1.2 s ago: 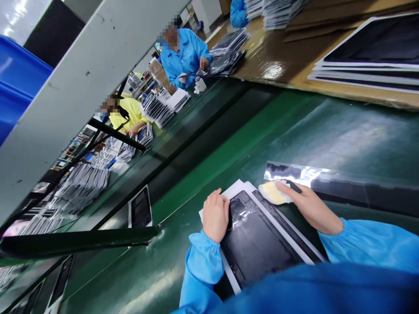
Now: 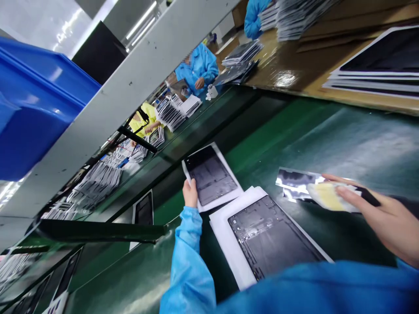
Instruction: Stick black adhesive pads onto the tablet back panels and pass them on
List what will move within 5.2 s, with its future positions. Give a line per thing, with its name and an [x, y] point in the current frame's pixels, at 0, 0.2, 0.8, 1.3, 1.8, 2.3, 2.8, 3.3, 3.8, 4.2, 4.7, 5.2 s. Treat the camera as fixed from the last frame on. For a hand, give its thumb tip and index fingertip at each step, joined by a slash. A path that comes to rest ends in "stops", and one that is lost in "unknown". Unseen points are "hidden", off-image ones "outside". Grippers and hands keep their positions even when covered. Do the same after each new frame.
yellow and white wiping pad: [333, 196] [351, 213] [334, 213] [318, 214] [356, 241] [299, 231] [290, 201] [278, 208] stops
black tablet back panel on white sheet: [211, 177] [199, 174] [182, 186] stops
clear liner strip with black pads: [340, 190] [340, 190] [380, 199] [340, 188] [377, 205] stops
black adhesive pad: hidden hidden [301, 179] [302, 176] [292, 185] [275, 213] [260, 212] [259, 214] stops
left hand: [194, 177]/[196, 179] [185, 170]/[187, 176] [297, 189]/[291, 174] [305, 179]/[303, 179] [294, 196]/[300, 185] [258, 213]/[258, 210] [242, 214]/[244, 208] [244, 216]/[247, 210] stops
right hand: [340, 190]/[323, 177] [363, 210]/[345, 195] [333, 207]/[316, 202] [310, 208]/[299, 203] [357, 223]/[324, 207] [299, 220]/[286, 216] [293, 191]/[281, 192] [277, 207]/[270, 198] stops

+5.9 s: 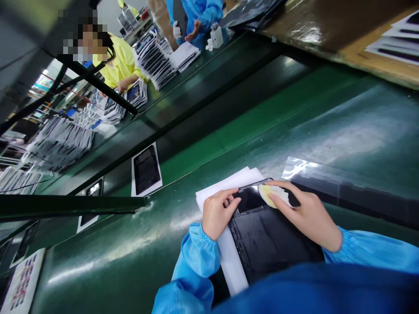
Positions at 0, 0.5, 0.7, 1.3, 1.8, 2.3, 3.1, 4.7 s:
yellow and white wiping pad: [274, 195] [274, 196] [274, 196] [273, 196] [246, 198] [266, 196] [290, 190] outside
black tablet back panel on white sheet: [271, 238] [271, 238] [271, 238] [271, 238] [271, 238] [271, 238] [264, 234] [191, 143]
black adhesive pad: [251, 198] [251, 198] [251, 198] [251, 197] [250, 200] [250, 200] [244, 195] [182, 127]
left hand: [235, 199]/[238, 191] [236, 199]/[239, 192] [237, 198]/[238, 191] [236, 209]/[238, 198] [239, 218]/[241, 203] [240, 213]/[241, 200] [228, 184]/[232, 187] [188, 140]/[188, 136]
right hand: [273, 198]/[267, 185] [273, 198]/[266, 185] [272, 198]/[266, 185] [272, 197]/[266, 186] [245, 200]/[239, 190] [267, 199]/[260, 188] [293, 182]/[278, 176] outside

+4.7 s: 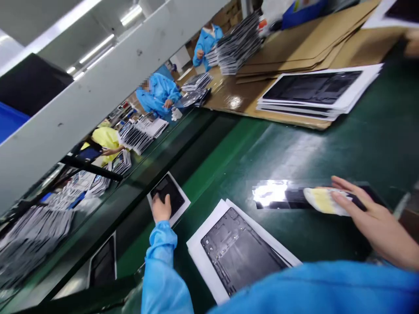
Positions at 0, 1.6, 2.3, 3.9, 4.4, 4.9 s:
yellow and white wiping pad: [327, 201] hidden [355, 204] [326, 219] [330, 231] [286, 221]
black tablet back panel on white sheet: [168, 197] [139, 232] stops
clear liner strip with black pads: [311, 195] [294, 196] [285, 195] [287, 198] [287, 197] [284, 199]
black adhesive pad: hidden hidden hidden [291, 203] [282, 206] [224, 230]
left hand: [169, 193]/[169, 189] [310, 218]/[296, 190] [297, 205]/[296, 195] [288, 223]/[294, 223] [275, 217]/[279, 219] [212, 229]/[212, 233]

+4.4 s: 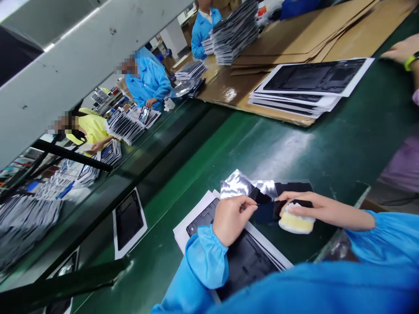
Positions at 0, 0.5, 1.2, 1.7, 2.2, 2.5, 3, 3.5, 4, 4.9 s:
yellow and white wiping pad: [297, 219] [261, 210] [223, 201] [218, 207] [217, 210] [217, 210] stops
black adhesive pad: [260, 197] [210, 218] [211, 220] stops
left hand: [253, 207]/[256, 209] [195, 218]/[196, 221] [195, 220]/[196, 224] [195, 221]/[197, 225] [196, 221]/[198, 224] [197, 221]/[198, 224] [197, 221]/[199, 224] [200, 226]/[199, 223] stops

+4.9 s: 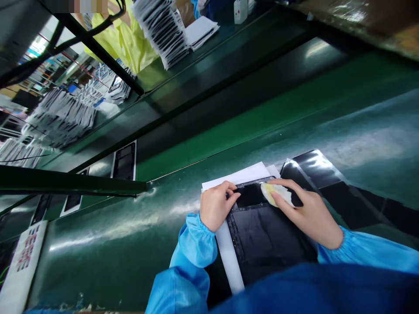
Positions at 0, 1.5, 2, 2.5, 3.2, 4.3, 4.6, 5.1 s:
yellow and white wiping pad: [276, 194] [273, 190] [284, 201] [309, 182] [299, 197] [406, 219] [404, 255] outside
black tablet back panel on white sheet: [268, 237] [268, 237] [268, 237] [268, 237] [259, 228] [253, 137] [228, 114] [206, 127]
clear liner strip with black pads: [357, 199] [357, 199] [357, 199] [357, 199] [357, 199] [357, 199] [357, 199] [341, 193]
black adhesive pad: [251, 194] [251, 194] [256, 192] [256, 192] [247, 193] [273, 93] [232, 91] hidden
left hand: [236, 194]/[235, 190] [238, 213]/[245, 205] [243, 206]/[252, 198] [269, 204]/[272, 191] [240, 180]/[241, 182] [233, 136]/[233, 141] [225, 112]/[222, 114] [336, 210]/[347, 185]
right hand: [277, 196]/[270, 185] [272, 195]/[268, 182] [281, 205]/[276, 192] [314, 181]/[303, 169] [303, 188]/[288, 177] outside outside/[399, 232] outside/[402, 229]

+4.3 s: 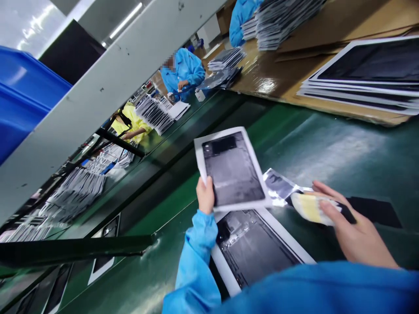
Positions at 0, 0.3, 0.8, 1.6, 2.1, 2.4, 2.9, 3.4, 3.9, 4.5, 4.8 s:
yellow and white wiping pad: [314, 208] [337, 237] [352, 228] [331, 244] [373, 253] [332, 252] [277, 250] [274, 235] [253, 215] [244, 216] [244, 215]
black tablet back panel on white sheet: [232, 170] [211, 156] [197, 169] stops
clear liner strip with black pads: [334, 201] [334, 201] [314, 200] [314, 194] [318, 195] stops
black adhesive pad: [224, 145] [204, 145] hidden hidden hidden hidden hidden hidden hidden hidden hidden
black adhesive pad: hidden hidden hidden [312, 200] [269, 180] [281, 217] [247, 225] [234, 221] [233, 223] stops
left hand: [210, 176]/[212, 179] [204, 159]/[203, 160] [303, 216]/[300, 193] [318, 216]/[304, 188] [269, 185]/[274, 197] [272, 217]/[279, 206] [234, 226]/[235, 215] [218, 222]/[221, 216] [220, 226]/[224, 221] stops
right hand: [323, 202]/[312, 185] [345, 235]/[327, 220] [360, 228]/[334, 217] [322, 235]/[308, 235] [377, 247]/[349, 238] unknown

